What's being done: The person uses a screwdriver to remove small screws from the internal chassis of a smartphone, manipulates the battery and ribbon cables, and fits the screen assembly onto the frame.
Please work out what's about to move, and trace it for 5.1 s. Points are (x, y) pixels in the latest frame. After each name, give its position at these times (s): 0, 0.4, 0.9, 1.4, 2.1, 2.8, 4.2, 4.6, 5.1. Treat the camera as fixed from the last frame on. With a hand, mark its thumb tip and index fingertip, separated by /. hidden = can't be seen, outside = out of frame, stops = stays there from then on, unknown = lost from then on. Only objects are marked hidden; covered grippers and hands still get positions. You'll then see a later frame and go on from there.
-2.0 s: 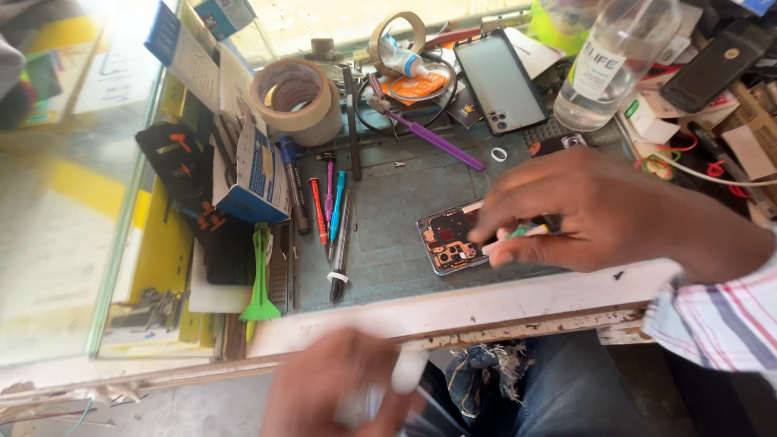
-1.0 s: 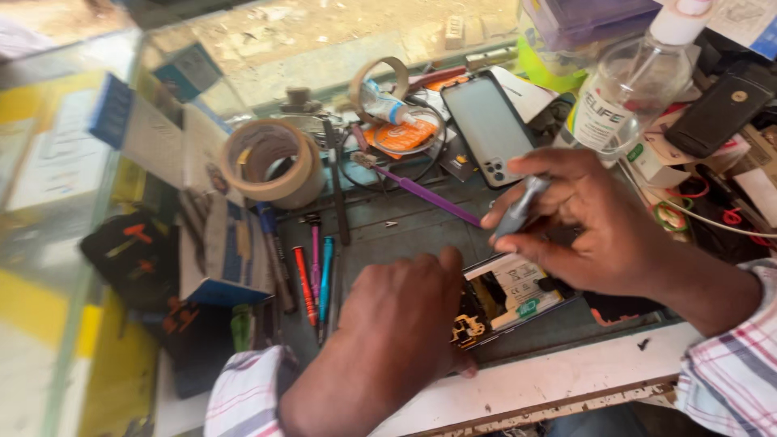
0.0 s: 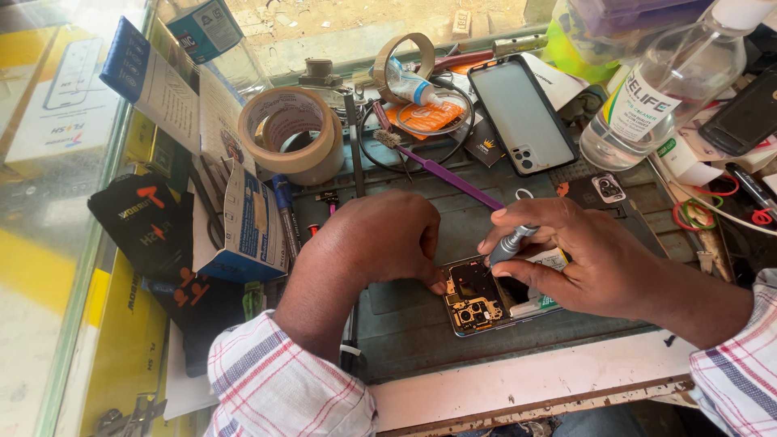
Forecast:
grey metal precision screwdriver: (510, 245) (508, 258) (506, 241) (508, 245) (512, 238) (501, 238) (597, 162) (613, 159) (609, 149)
left hand: (437, 295)/(418, 262) (435, 294)/(420, 259) (425, 267)/(406, 234) (483, 361)/(472, 336) (417, 251)/(392, 243) (437, 243)/(425, 234) (432, 246)/(418, 241) (432, 241)/(420, 238) (440, 242)/(425, 237)
right hand: (505, 271)/(500, 211) (505, 291)/(510, 234) (494, 269)/(471, 215) (493, 262)/(474, 227) (507, 261)/(488, 210) (507, 258)/(476, 219) (593, 188)/(589, 170) (600, 178)/(627, 159) (601, 172)/(607, 152)

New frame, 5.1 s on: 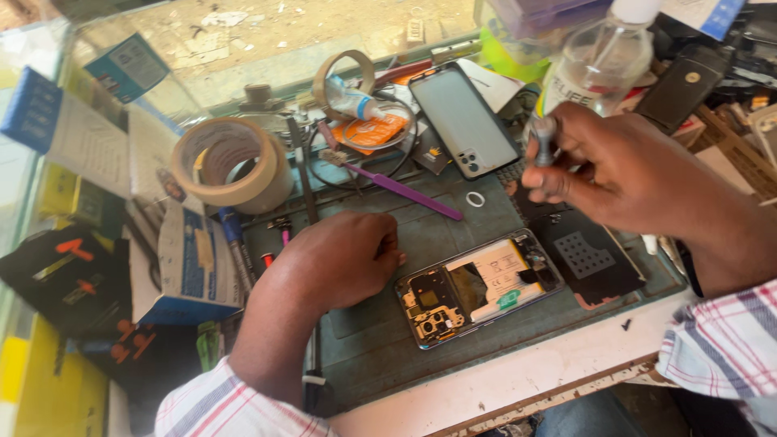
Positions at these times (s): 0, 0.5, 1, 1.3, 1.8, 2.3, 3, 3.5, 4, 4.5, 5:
grey metal precision screwdriver: (544, 151) (453, 246) (446, 242) (449, 242) (441, 249) (446, 242) (449, 248) (444, 247) (443, 231) (509, 181) (536, 159)
left hand: (396, 260)/(382, 256) (399, 289)/(377, 263) stops
right hand: (539, 174)/(543, 153) (455, 268)/(434, 211) (452, 259)/(427, 215) (445, 270)/(433, 215) (440, 290)/(414, 223) (479, 239)/(417, 222) (467, 245)/(420, 235) (451, 262)/(421, 232) (446, 262)/(419, 180) (507, 211)/(487, 152) (523, 173)/(531, 161)

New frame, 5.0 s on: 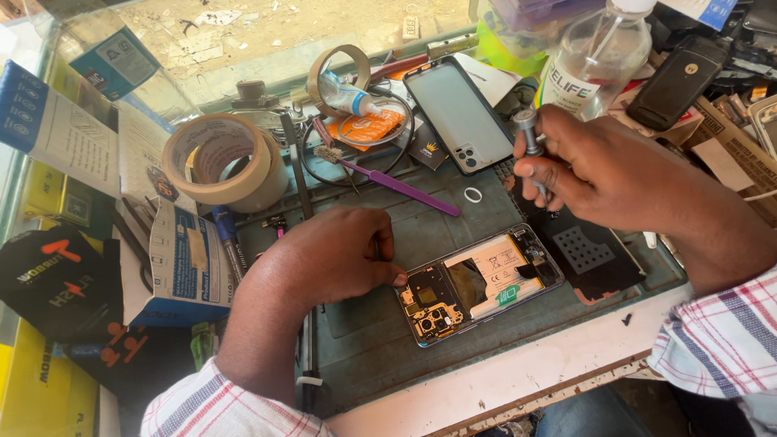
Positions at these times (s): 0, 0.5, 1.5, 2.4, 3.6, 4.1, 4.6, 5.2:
grey metal precision screwdriver: (533, 152) (539, 148) (432, 237) (427, 239) (426, 243) (429, 246) (428, 233) (528, 180)
right hand: (519, 166)/(528, 154) (524, 168)/(545, 152) (441, 250)/(407, 203) (425, 262)/(393, 205) (438, 253)/(396, 209) (460, 235)/(397, 216) (437, 262)/(406, 177) (530, 210)/(512, 163)

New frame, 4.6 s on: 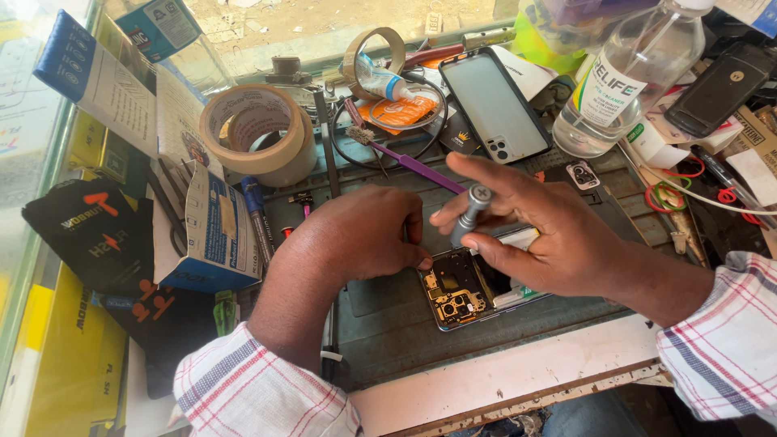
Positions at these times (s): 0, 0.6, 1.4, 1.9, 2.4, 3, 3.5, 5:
grey metal precision screwdriver: (469, 216) (575, 170) (591, 144) (581, 138) (493, 257) (481, 283) (483, 284) (489, 293)
right hand: (473, 246)/(454, 157) (573, 201)/(560, 152) (572, 155)/(578, 147) (570, 160)/(569, 146) (495, 283)/(478, 213) (482, 310)/(452, 248) (485, 314)/(456, 255) (521, 276)/(454, 269)

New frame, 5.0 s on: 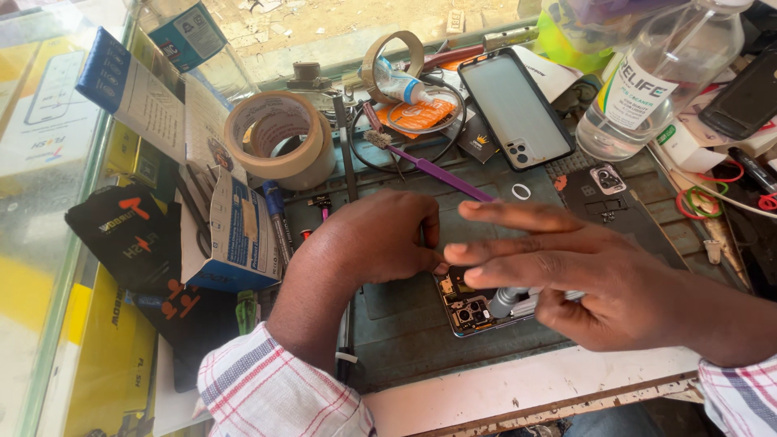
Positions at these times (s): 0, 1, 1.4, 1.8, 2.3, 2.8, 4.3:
grey metal precision screwdriver: (505, 300) (501, 295) (505, 295) (506, 294) (503, 293) (509, 284) (623, 143)
right hand: (539, 284)/(469, 275) (518, 298)/(468, 271) (535, 316)/(485, 279) (543, 274)/(473, 273) (520, 357)/(471, 264) (516, 309)/(466, 234) (614, 164)/(621, 156)

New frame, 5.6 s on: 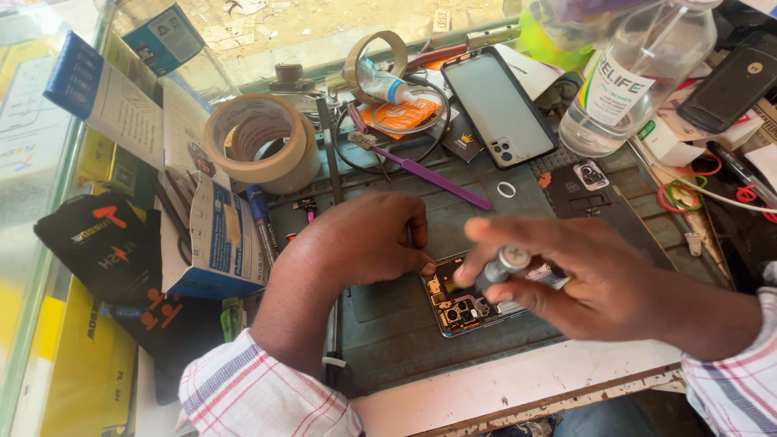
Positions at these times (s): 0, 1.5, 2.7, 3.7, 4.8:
grey metal precision screwdriver: (499, 269) (477, 313) (483, 322) (477, 318) (483, 320)
right hand: (493, 299)/(472, 224) (477, 337)/(446, 297) (474, 362)/(459, 304) (503, 320)/(460, 304) (502, 296)/(451, 306)

